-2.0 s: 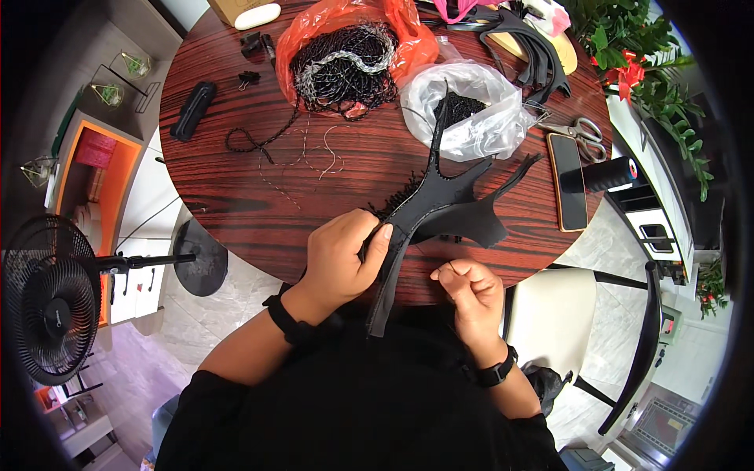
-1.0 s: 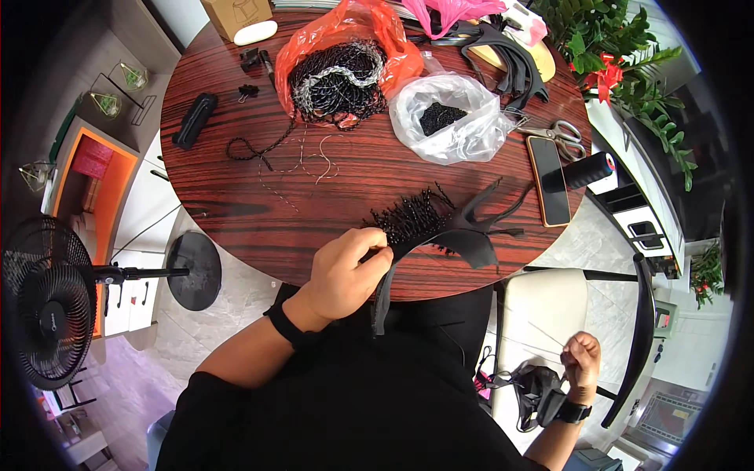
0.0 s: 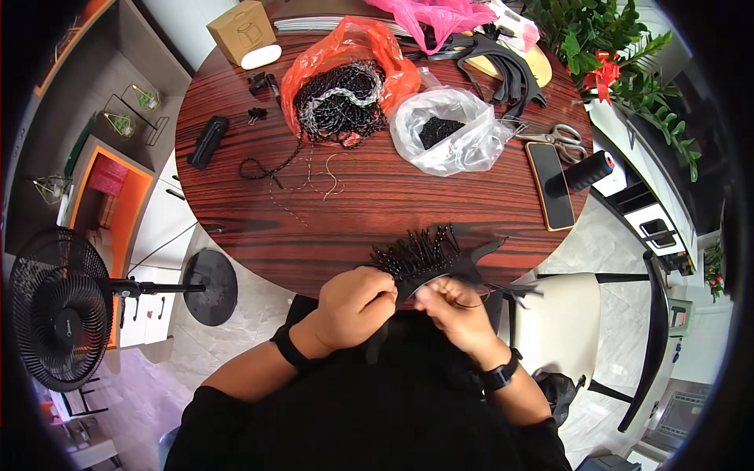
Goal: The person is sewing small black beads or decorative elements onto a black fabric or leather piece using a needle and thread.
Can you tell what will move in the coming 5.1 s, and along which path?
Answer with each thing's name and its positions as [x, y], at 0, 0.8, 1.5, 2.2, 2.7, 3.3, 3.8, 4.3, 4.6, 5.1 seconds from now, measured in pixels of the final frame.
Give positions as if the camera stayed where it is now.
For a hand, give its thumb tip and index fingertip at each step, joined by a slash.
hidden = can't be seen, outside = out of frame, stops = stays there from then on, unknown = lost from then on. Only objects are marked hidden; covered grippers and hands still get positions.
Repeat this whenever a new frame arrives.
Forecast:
black beaded leather piece: [434, 266] [404, 232] [415, 259] [421, 264] [425, 268] [428, 264] [427, 262] [421, 265] [421, 265] [427, 268]
black sewing thread: hidden hidden hidden hidden hidden hidden [389, 287] [335, 256] [328, 254] [318, 258]
left hand: [385, 290]/[386, 293] [368, 260]/[360, 264] [390, 304]/[380, 317] [389, 318]/[385, 326] [374, 301]/[379, 293] [384, 296]/[388, 288] [372, 288]/[368, 283] [317, 243]/[321, 244] [301, 240]/[307, 239] [286, 247]/[279, 250]
right hand: [425, 295]/[423, 297] [594, 414]/[597, 416] [449, 294]/[455, 309] [465, 343]/[458, 327] [420, 304]/[412, 303] [418, 302]/[422, 311] [421, 289]/[431, 306] [425, 288]/[434, 306] [428, 293]/[437, 310] [433, 293]/[444, 310]

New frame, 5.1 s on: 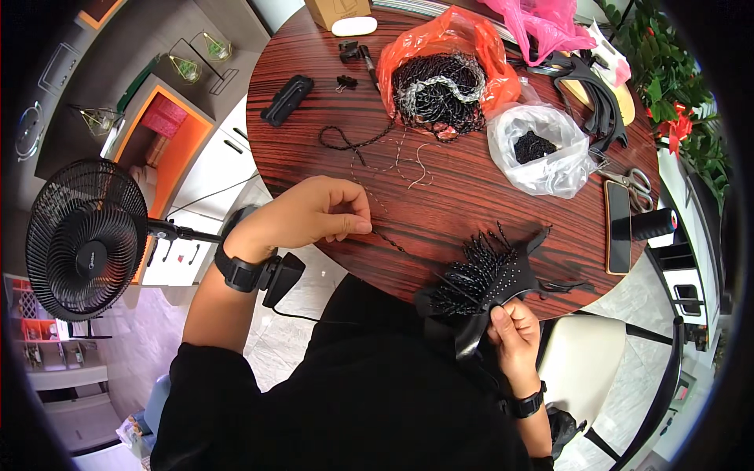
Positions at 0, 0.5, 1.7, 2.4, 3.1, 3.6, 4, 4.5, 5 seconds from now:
black beaded leather piece: [497, 283] [503, 285] [495, 266] [493, 283] stops
left hand: [366, 227]/[358, 228] [366, 217]/[353, 227] [451, 304]/[453, 288] [453, 311]/[445, 316] [457, 362]/[473, 330] [449, 315]/[453, 295] [457, 297]/[460, 286] [421, 263]/[425, 253] [415, 254]/[412, 249]
right hand: [498, 308]/[502, 328] [510, 312]/[512, 331] [492, 312]/[498, 330] [518, 381]/[519, 387] [486, 313]/[487, 320] [482, 315]/[483, 326] [480, 319]/[480, 323] [480, 318]/[483, 335] [488, 320]/[489, 325]

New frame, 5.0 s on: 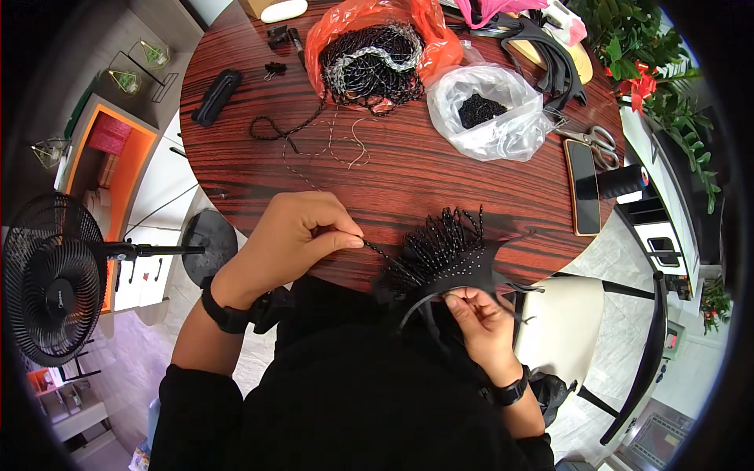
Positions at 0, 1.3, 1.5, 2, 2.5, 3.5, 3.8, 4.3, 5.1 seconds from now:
black beaded leather piece: [454, 265] [448, 264] [449, 266] [450, 272] [450, 273] [428, 213] [393, 174] stops
left hand: [357, 242]/[354, 236] [401, 274]/[404, 265] [398, 273]/[398, 265] [390, 282]/[395, 272] [387, 284]/[390, 276] [387, 218]/[381, 211] [362, 182]/[363, 158] [579, 379]/[573, 368] [288, 314]/[294, 319]
right hand: [452, 300]/[453, 305] [439, 298]/[440, 298] [437, 301]/[438, 303] [440, 308]/[446, 311] [438, 311]/[439, 316] [477, 266]/[468, 257] [570, 300]/[557, 291] [711, 300]/[666, 267] [671, 305]/[664, 286]

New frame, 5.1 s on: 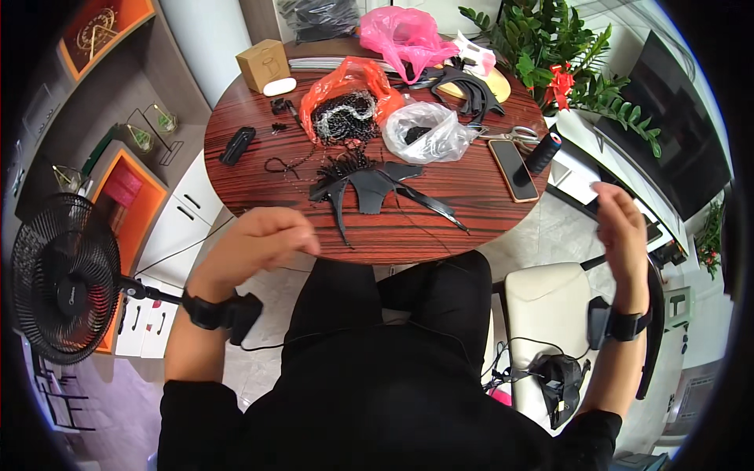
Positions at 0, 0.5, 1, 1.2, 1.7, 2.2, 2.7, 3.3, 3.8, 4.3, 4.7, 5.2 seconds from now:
black sewing thread: [412, 226] [373, 259] [384, 263] [398, 272] [396, 293] [400, 240] [415, 224] [427, 221] [433, 221] [421, 212] [423, 222] hidden
left hand: [305, 229]/[307, 243] [355, 250]/[364, 262] [353, 257]/[362, 267] [369, 273]/[381, 282] [307, 299]/[306, 306] [238, 328]/[238, 332] [250, 311]/[249, 315] [350, 309]/[355, 307] [367, 295]/[369, 298] [374, 249]/[377, 254] [380, 261]/[377, 267] [377, 262]/[377, 269]
right hand: [604, 194]/[593, 188] [395, 261]/[384, 252] [413, 264]/[409, 271] [409, 277]/[407, 279] [504, 287]/[505, 283] [595, 74]/[580, 73] [627, 69]/[616, 71] outside/[509, 5] [563, 1]/[557, 6] [501, 30]/[494, 33] [457, 109]/[459, 104] [268, 158]/[266, 178]

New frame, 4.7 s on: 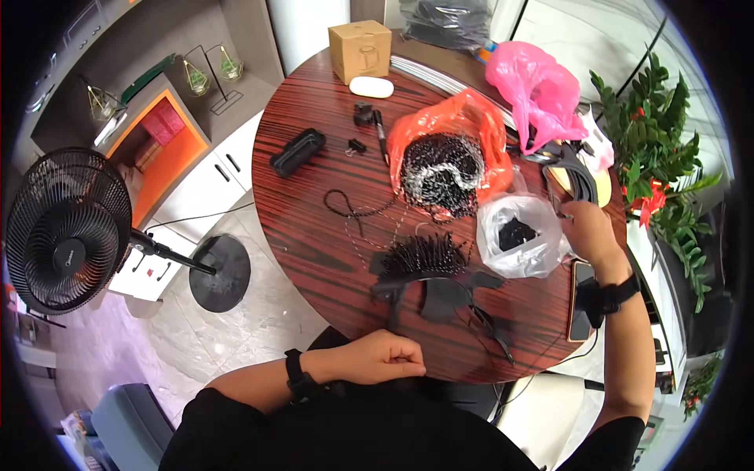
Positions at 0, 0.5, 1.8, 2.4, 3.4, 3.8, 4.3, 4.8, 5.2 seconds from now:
left hand: [421, 372]/[414, 372] [419, 377]/[413, 378] [405, 375]/[406, 377] [391, 379]/[389, 380] [404, 357]/[408, 359] [301, 311]/[300, 307] [193, 314]/[190, 308] [191, 298]/[188, 293] [201, 289]/[202, 290]
right hand: [564, 218]/[568, 211] [371, 408]/[343, 346] [607, 258]/[602, 253] [629, 297]/[628, 295] [515, 338]/[513, 342] [511, 336]/[510, 339] [521, 335]/[518, 339] stops

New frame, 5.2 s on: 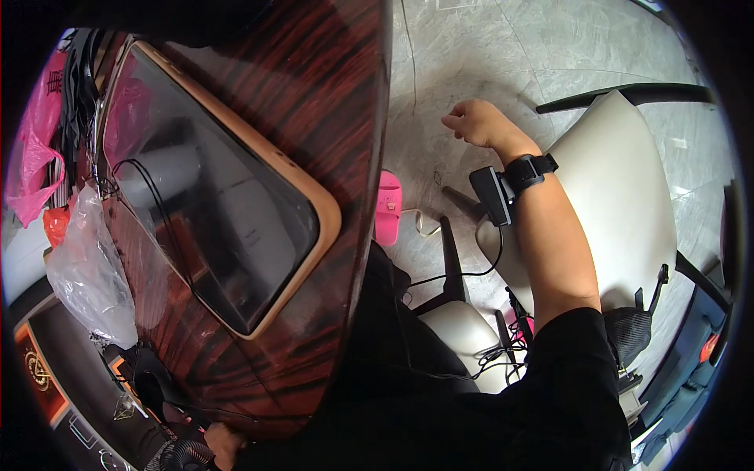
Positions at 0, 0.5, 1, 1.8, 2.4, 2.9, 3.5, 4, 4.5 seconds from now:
black sewing thread: hidden [259, 370] [292, 337] hidden hidden [260, 441] [261, 467] [266, 469] [267, 470]
left hand: [213, 424]/[220, 417] [191, 388]/[196, 385] [258, 436]/[259, 432] [273, 436]/[269, 429] [264, 410]/[260, 413] [245, 440]/[257, 437] [251, 461]/[259, 454] [260, 467]/[263, 453] [263, 469]/[265, 455]
right hand: [444, 120]/[453, 123] [442, 121]/[452, 125] [404, 162]/[415, 164] [322, 165]/[325, 158] [436, 147]/[439, 140] outside/[497, 469] outside/[293, 466] stops

